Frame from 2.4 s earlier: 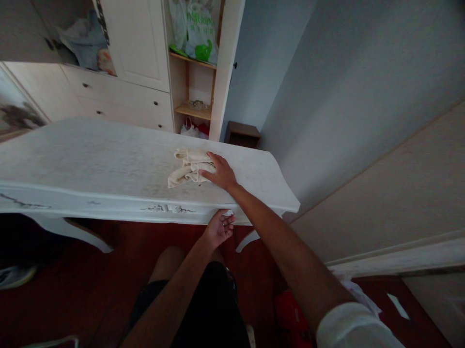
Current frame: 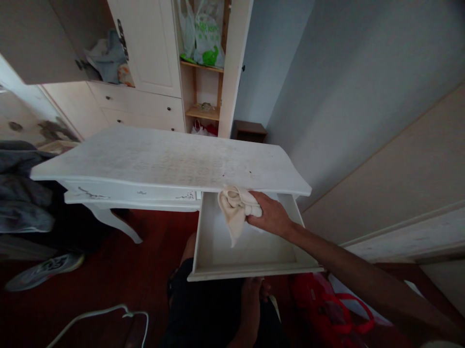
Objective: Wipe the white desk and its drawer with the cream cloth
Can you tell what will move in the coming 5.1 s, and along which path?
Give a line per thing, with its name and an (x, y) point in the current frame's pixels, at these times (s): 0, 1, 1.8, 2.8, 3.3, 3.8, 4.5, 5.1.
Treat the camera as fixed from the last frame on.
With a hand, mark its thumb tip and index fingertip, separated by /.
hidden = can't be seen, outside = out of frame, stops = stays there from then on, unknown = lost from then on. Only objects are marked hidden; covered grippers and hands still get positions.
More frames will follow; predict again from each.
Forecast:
cream cloth: (235, 208) (236, 204) hidden (203, 207) (199, 259) (247, 258) (278, 207) (264, 206)
white desk drawer: (251, 244) (249, 239) (254, 235) (251, 238) (255, 230) (250, 232) (244, 235) (242, 234)
right hand: (246, 215)/(244, 193) (238, 191)/(250, 191) unknown

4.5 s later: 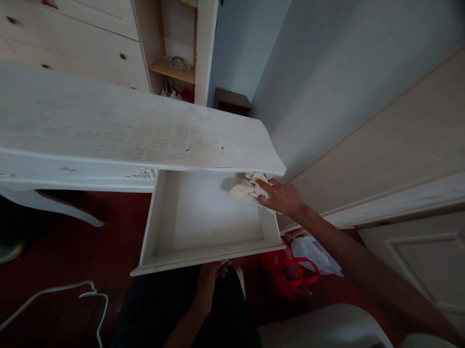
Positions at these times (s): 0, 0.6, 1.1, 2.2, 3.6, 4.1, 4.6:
cream cloth: (250, 189) (237, 187) (169, 194) (243, 223) (184, 235) (182, 234) (209, 233)
white desk drawer: (211, 218) (209, 218) (221, 218) (214, 216) (221, 213) stops
left hand: (223, 259)/(227, 260) (223, 260)/(227, 262) (223, 261)/(228, 264) (224, 258)/(229, 262) (225, 259)/(228, 265) (217, 248)/(227, 252) (224, 255)/(228, 265)
right hand: (260, 197)/(257, 181) (236, 182)/(244, 178) (165, 189)/(169, 174) (249, 230)/(245, 218) (195, 246)/(181, 235) (186, 276)/(176, 244) (221, 241)/(212, 218)

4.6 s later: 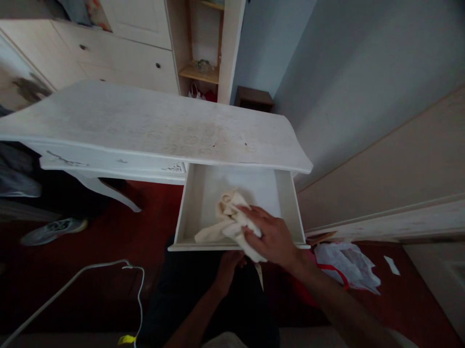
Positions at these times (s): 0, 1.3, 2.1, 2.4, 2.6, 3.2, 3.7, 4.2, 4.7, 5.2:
cream cloth: (232, 221) (253, 137) (253, 137) (253, 137) (253, 137) (247, 138) (249, 153) (238, 168) (227, 182) (192, 190)
white desk drawer: (241, 207) (238, 193) (243, 174) (243, 174) (238, 173) stops
left hand: (244, 245)/(248, 256) (241, 214)/(247, 224) (240, 168)/(243, 177) (239, 170)/(243, 179) (232, 175)/(232, 179) (183, 133)/(180, 138) stops

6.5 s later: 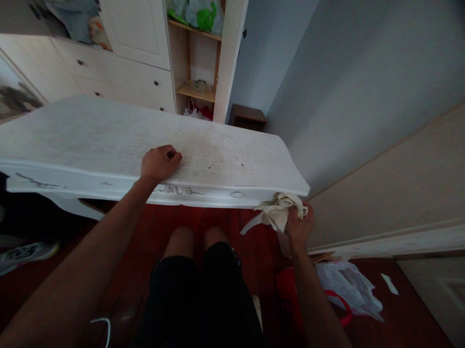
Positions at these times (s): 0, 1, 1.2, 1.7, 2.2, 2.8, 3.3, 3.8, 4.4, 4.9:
cream cloth: (280, 212) (174, 215) (173, 210) (215, 220) (264, 219) (287, 140) (233, 154) (243, 158) stops
right hand: (292, 207)/(297, 200) (181, 212)/(185, 197) (176, 209)/(177, 195) (217, 215)/(214, 202) (267, 213)/(264, 202) (299, 141)/(308, 119) (238, 163)/(241, 143) (288, 156)/(285, 163) (286, 161)/(281, 166) (286, 161)/(281, 166)

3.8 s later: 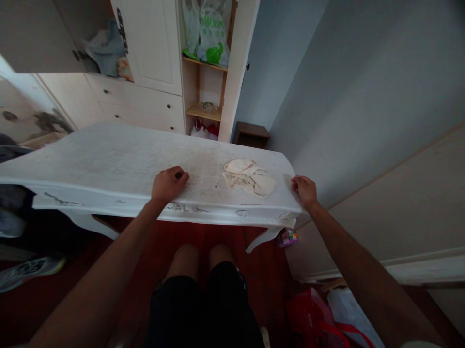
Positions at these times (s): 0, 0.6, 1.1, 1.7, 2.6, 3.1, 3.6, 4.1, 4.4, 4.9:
left hand: (186, 173)/(185, 179) (186, 173)/(184, 179) (187, 179)/(185, 184) (226, 220)/(228, 226) (240, 215)/(249, 220) (243, 229)/(251, 234) (242, 229)/(251, 234) (243, 229)/(251, 235) (242, 219)/(247, 223) (239, 211)/(246, 215)

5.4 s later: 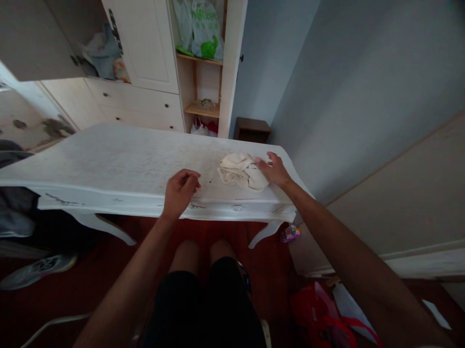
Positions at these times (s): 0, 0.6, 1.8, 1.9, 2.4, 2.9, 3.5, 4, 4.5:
cream cloth: (243, 171) (179, 220) (259, 220) (237, 221) (186, 217) (253, 232) (269, 175) (241, 166) (250, 169)
left hand: (197, 179)/(201, 179) (182, 166)/(184, 167) (183, 172)/(187, 171) stops
right hand: (255, 162)/(264, 155) (188, 230)/(184, 205) (261, 216)/(271, 204) (243, 213)/(261, 205) (180, 218)/(193, 206) (257, 229)/(257, 217) (273, 181)/(281, 163) (246, 177)/(248, 160) (240, 212)/(234, 219)

